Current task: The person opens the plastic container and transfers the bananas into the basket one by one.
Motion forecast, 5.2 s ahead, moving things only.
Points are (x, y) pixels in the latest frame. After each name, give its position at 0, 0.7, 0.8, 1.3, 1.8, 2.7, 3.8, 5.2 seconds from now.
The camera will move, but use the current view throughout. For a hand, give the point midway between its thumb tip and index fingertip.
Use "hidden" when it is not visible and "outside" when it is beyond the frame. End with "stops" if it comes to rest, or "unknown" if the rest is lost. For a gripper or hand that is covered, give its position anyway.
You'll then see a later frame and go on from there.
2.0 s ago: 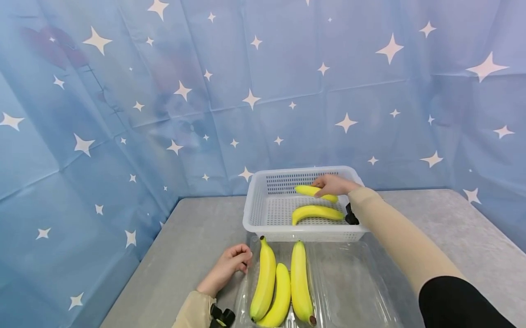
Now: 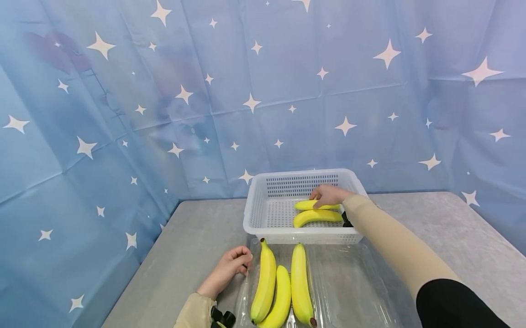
right hand: (317, 205) (317, 201) (316, 200) (312, 191) (308, 189) (300, 212) (296, 265) (303, 291)

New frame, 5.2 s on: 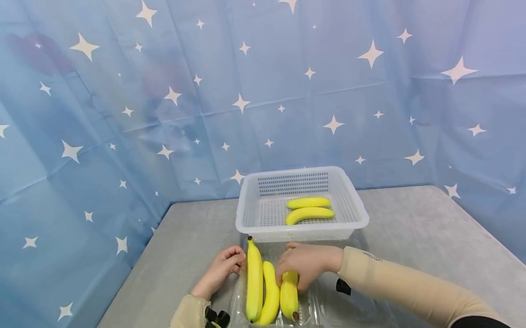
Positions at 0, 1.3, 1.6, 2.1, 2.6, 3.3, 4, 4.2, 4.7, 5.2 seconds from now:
large yellow banana with dark stem: (289, 284) (284, 286) (281, 285) (276, 280) (274, 274) (272, 271) (271, 268) (270, 267) (270, 261) (269, 252)
right hand: (296, 287) (289, 281) (287, 280) (281, 274) (280, 271) (277, 267) (277, 263) (275, 262) (276, 256) (276, 248)

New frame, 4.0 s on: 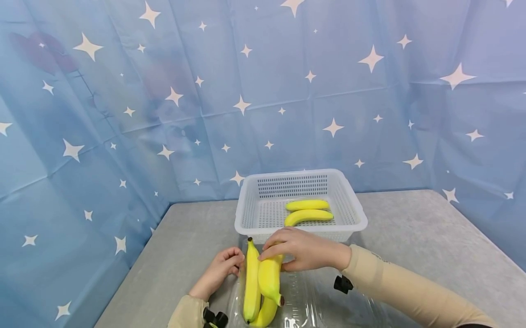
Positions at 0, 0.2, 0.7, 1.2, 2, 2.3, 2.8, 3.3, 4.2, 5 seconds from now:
large yellow banana with dark stem: (270, 270) (269, 268) (269, 262) (268, 254) (269, 243) (271, 241) (276, 235) (280, 229) (288, 221) (294, 215)
right hand: (275, 264) (274, 263) (275, 258) (275, 249) (277, 239) (280, 237) (285, 232) (289, 228) (296, 221) (302, 217)

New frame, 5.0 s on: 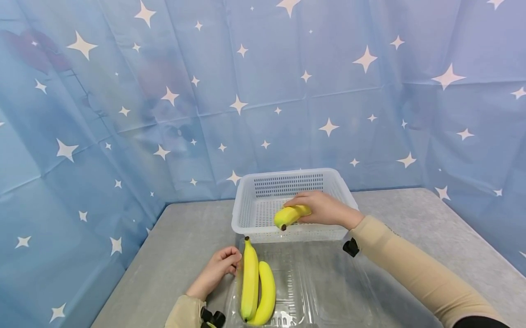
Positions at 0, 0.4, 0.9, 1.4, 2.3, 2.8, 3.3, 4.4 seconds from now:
large yellow banana with dark stem: (290, 214) (294, 213) (298, 213) (302, 213) (305, 216) (307, 224) (308, 223) (312, 221)
right hand: (298, 215) (302, 215) (307, 214) (311, 214) (314, 218) (315, 223) (314, 222) (311, 206)

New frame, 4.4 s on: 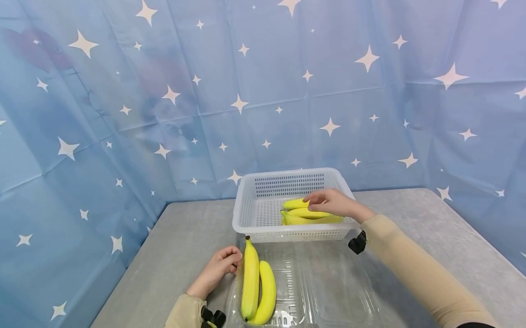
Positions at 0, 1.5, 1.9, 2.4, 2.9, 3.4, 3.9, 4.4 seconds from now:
right hand: (312, 206) (278, 272) (273, 284) (273, 292) (275, 298) (279, 299) (282, 303) (283, 304)

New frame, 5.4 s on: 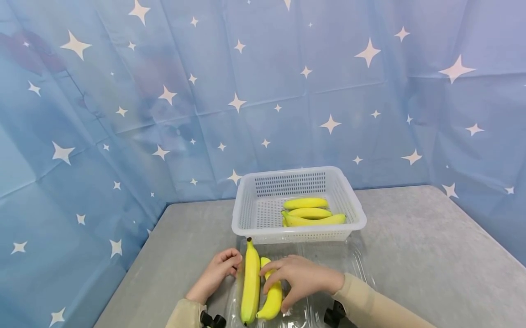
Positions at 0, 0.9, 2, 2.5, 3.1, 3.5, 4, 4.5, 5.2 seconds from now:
curved yellow banana: (275, 291) (273, 286) (274, 275) (276, 273) (278, 267) (277, 267) (277, 266) (274, 258) (276, 245)
right hand: (279, 303) (279, 300) (278, 289) (280, 287) (282, 280) (281, 280) (281, 280) (279, 273) (281, 260)

